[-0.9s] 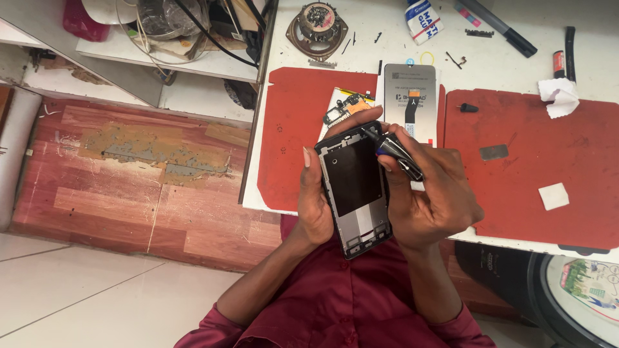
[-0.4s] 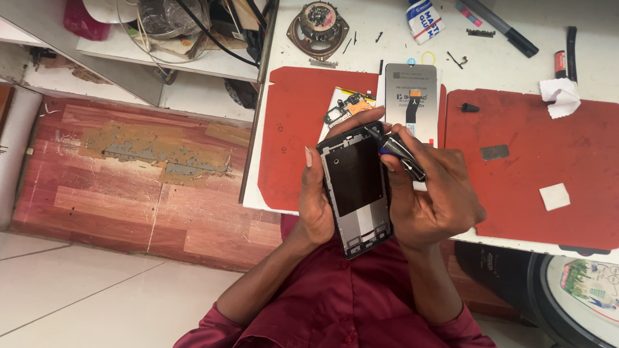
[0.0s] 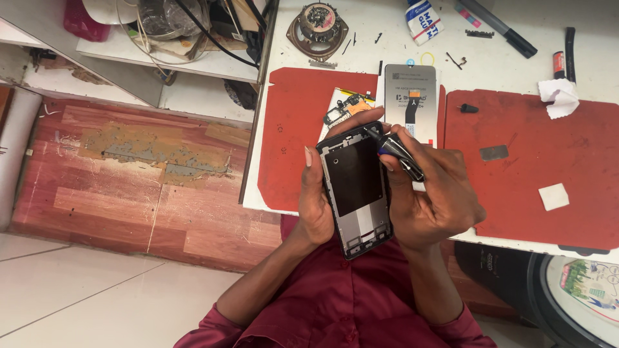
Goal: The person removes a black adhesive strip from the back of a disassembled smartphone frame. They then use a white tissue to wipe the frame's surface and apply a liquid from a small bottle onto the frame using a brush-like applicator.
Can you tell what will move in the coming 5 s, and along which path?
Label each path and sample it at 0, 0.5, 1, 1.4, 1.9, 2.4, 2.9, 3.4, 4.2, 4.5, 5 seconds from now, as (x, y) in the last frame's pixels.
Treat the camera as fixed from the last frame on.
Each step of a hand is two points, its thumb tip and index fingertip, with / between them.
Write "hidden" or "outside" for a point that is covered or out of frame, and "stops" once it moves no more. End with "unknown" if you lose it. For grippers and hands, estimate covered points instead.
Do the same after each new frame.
black glue tube with nozzle: (399, 155) (432, 162) (423, 162) (421, 160) (423, 158) (422, 151) (412, 156) stops
left hand: (313, 174)/(331, 142) (298, 149)/(370, 120) (302, 151)/(372, 123) (313, 155)/(385, 128) (315, 153)/(385, 130) (306, 151)/(380, 126) (307, 144)/(378, 125) (313, 148)/(380, 125) stops
right hand: (383, 151)/(407, 133) (418, 162)/(441, 147) (412, 157)/(422, 130) (413, 147)/(421, 130) (414, 145)/(423, 129) (413, 154)/(420, 129) (397, 160)/(411, 131) (395, 158)/(412, 132) stops

